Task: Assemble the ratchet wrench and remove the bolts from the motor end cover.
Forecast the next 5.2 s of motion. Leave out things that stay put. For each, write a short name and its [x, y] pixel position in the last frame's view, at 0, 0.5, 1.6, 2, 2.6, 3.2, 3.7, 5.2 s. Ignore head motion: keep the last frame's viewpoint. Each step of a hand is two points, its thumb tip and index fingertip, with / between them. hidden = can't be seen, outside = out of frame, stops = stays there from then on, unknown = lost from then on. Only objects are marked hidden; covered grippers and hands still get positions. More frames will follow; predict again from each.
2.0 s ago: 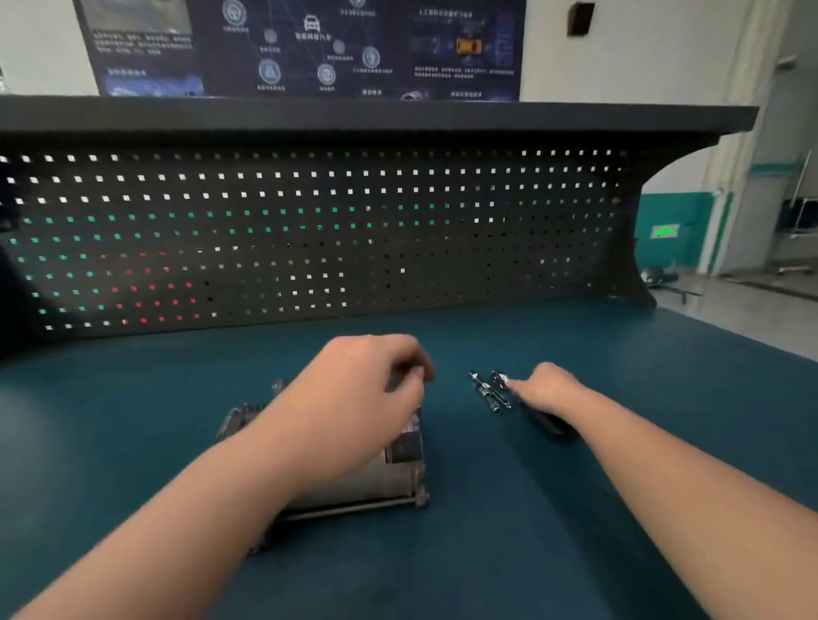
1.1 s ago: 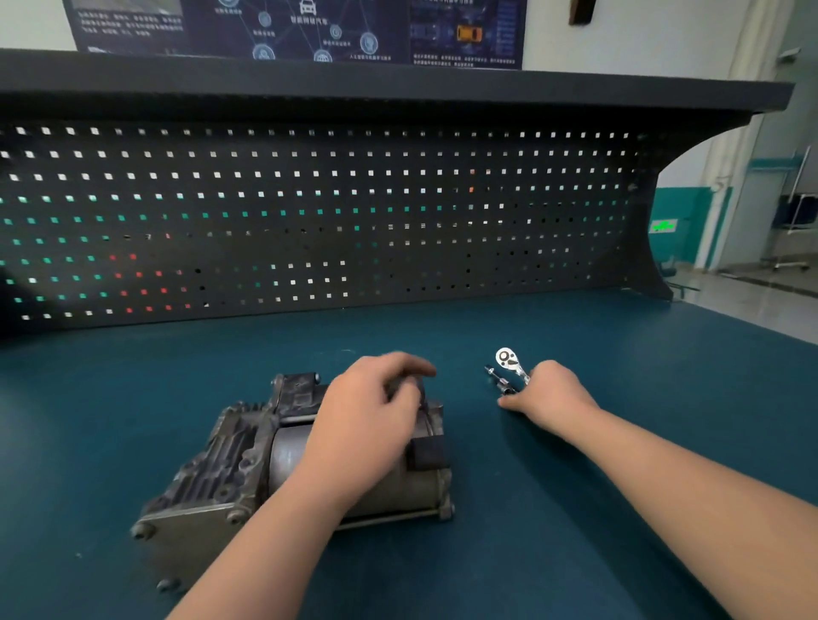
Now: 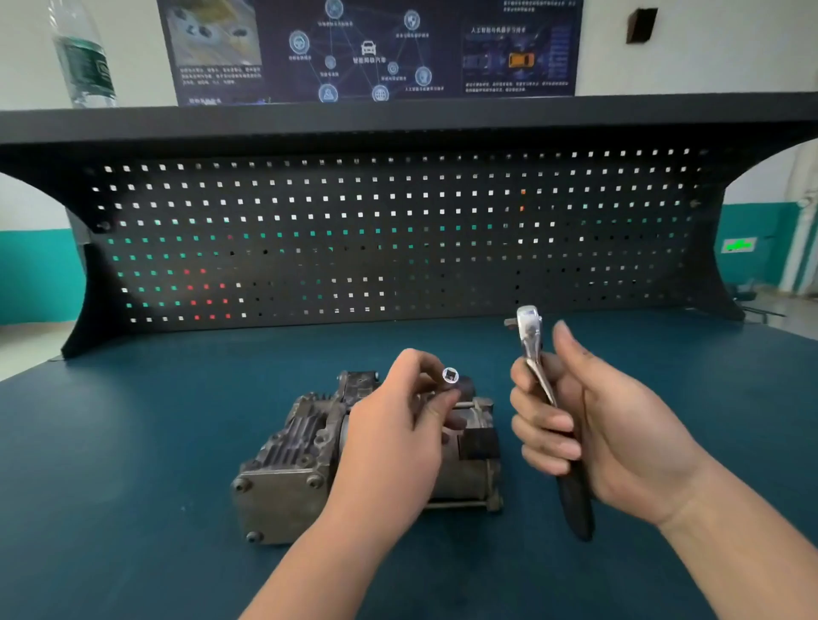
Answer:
ratchet wrench with black handle: [557, 422] [549, 459] [547, 495] [577, 469] [561, 488] [453, 505] [439, 505] [405, 499]
small chrome socket bit: [450, 376] [460, 381] [470, 399] [507, 368] [508, 402] [386, 493] [366, 491] [363, 489]
grey metal motor assembly: [343, 454] [343, 454] [343, 454] [343, 454] [342, 444] [310, 446] [323, 443] [329, 429]
left hand: [451, 391]/[453, 383] [462, 391]/[473, 381] [468, 403]/[480, 405] [483, 403]/[470, 374] [456, 449]/[460, 391] [366, 505]/[373, 441] [337, 487]/[355, 448] [380, 479]/[402, 499]
right hand: [546, 326]/[527, 391] [515, 350]/[504, 413] [506, 353]/[486, 437] [523, 342]/[516, 393] [519, 378]/[523, 422] [401, 529]/[401, 509] [380, 543]/[372, 508] [389, 499]/[406, 500]

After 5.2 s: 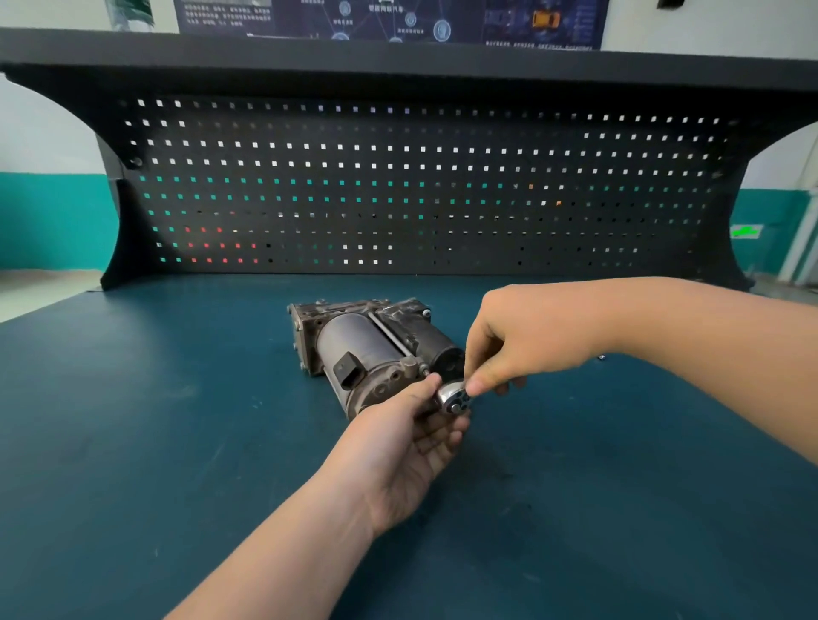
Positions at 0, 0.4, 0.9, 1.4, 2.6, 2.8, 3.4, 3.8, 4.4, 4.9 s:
ratchet wrench with black handle: [468, 390] [479, 381] [514, 340] [516, 390] [515, 350] [451, 328] [516, 317] [525, 319] [532, 331] [529, 323]
left hand: [445, 375]/[463, 392] [459, 378]/[472, 394] [459, 371]/[468, 383] [447, 374]/[465, 385] [456, 381]/[472, 394] [458, 381]/[475, 394] [476, 358]/[494, 365] [480, 358]/[489, 365] [482, 362]/[494, 372] [481, 361]/[496, 372]
right hand: [456, 388]/[468, 392] [461, 404]/[483, 387] [521, 282]/[523, 324] [531, 350]/[534, 369] [521, 289]/[526, 317] [409, 305]/[453, 301] [491, 274]/[505, 290] [519, 263]/[527, 295] [540, 279]/[544, 309] [536, 268]/[536, 298]

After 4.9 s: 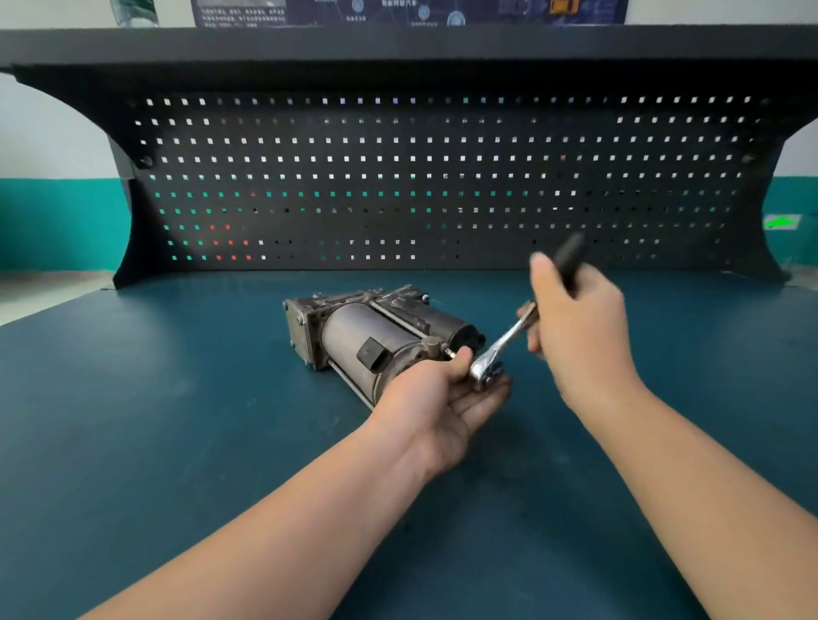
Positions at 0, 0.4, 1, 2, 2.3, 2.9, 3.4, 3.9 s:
ratchet wrench with black handle: [529, 314] [481, 310] [524, 309] [492, 304] [526, 307] [532, 329] [507, 305] [448, 329]
left hand: [479, 356]/[495, 368] [477, 357]/[495, 359] [478, 350]/[492, 363] [476, 355]/[491, 356] [482, 350]/[493, 357] [481, 351]/[493, 362] [479, 348]/[494, 353] [457, 351]/[476, 338]
right hand: [536, 255]/[537, 287] [443, 283]/[483, 296] [524, 250]/[528, 286] [464, 269]/[491, 290] [530, 246]/[528, 276] [553, 263]/[541, 293] [487, 249]/[494, 275] [413, 330]/[429, 320]

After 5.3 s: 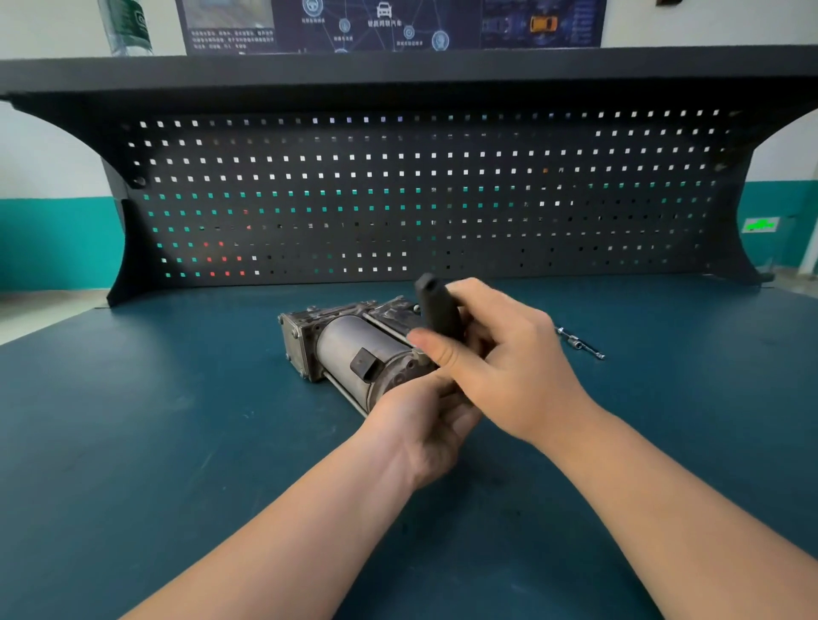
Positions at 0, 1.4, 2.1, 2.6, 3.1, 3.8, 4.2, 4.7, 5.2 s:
ratchet wrench with black handle: [447, 332] [464, 318] [480, 318] [514, 353] [504, 316] [498, 315] [494, 312] [519, 347] [488, 316]
right hand: [412, 330]/[433, 322] [429, 308]/[460, 319] [451, 291]/[475, 304] [528, 314]/[521, 333] [502, 260]/[506, 290] [490, 264]/[494, 290] [476, 271]/[478, 287] [536, 302]/[524, 324] [473, 271]/[477, 291]

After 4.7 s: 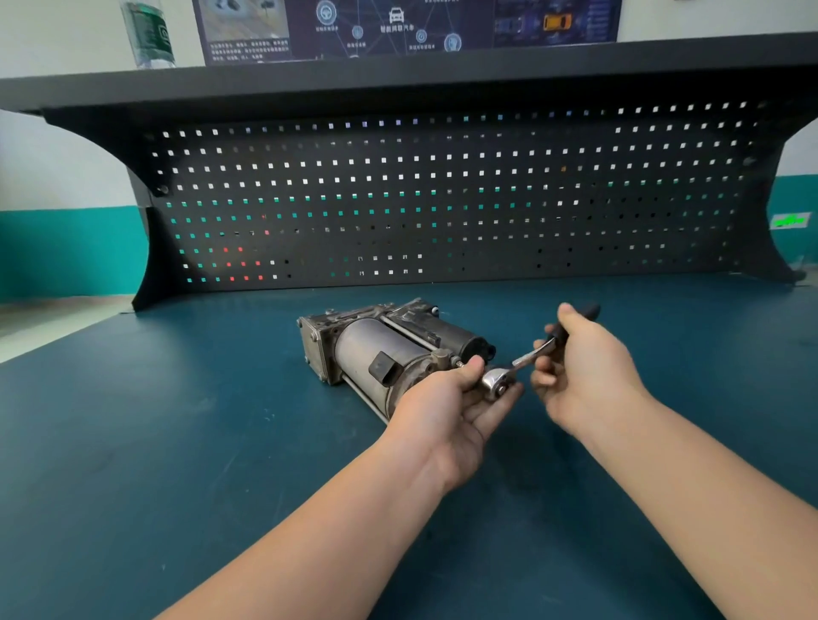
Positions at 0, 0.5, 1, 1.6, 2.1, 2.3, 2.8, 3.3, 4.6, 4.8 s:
ratchet wrench with black handle: [543, 349] [513, 317] [478, 329] [518, 314] [540, 338] [535, 320] [543, 340] [492, 320] [468, 334] [513, 318]
right hand: [560, 302]/[548, 325] [497, 272]/[501, 292] [448, 319]/[466, 317] [502, 271]/[517, 297] [560, 285]/[549, 313] [539, 259]/[533, 289] [560, 288]/[549, 315] [457, 304]/[476, 310] [438, 328]/[446, 319] [493, 273]/[506, 297]

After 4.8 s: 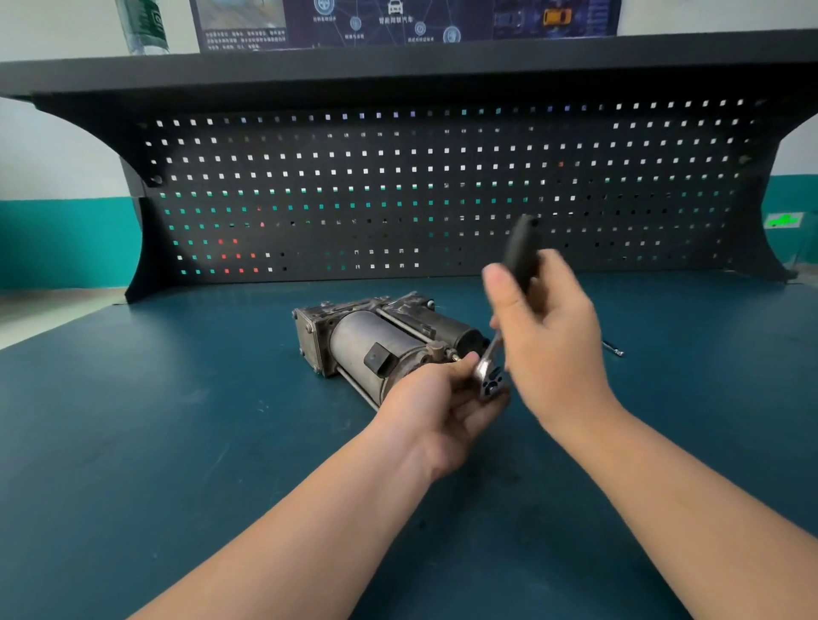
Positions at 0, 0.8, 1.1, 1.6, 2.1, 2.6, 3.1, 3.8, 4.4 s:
ratchet wrench with black handle: [507, 309] [546, 336] [528, 310] [544, 331] [460, 321] [539, 332] [533, 318] [513, 309] [504, 309]
left hand: [487, 365]/[497, 364] [492, 364]/[501, 372] [493, 359]/[504, 372] [490, 362]/[502, 372] [489, 352]/[505, 344] [492, 359]/[501, 373] [489, 360]/[499, 367] [485, 358]/[499, 369] [492, 357]/[506, 370]
right hand: [488, 264]/[500, 289] [567, 284]/[549, 310] [529, 251]/[526, 282] [565, 281]/[548, 306] [421, 319]/[445, 316] [554, 276]/[539, 303] [542, 258]/[532, 291] [500, 260]/[509, 295] [480, 272]/[490, 295]

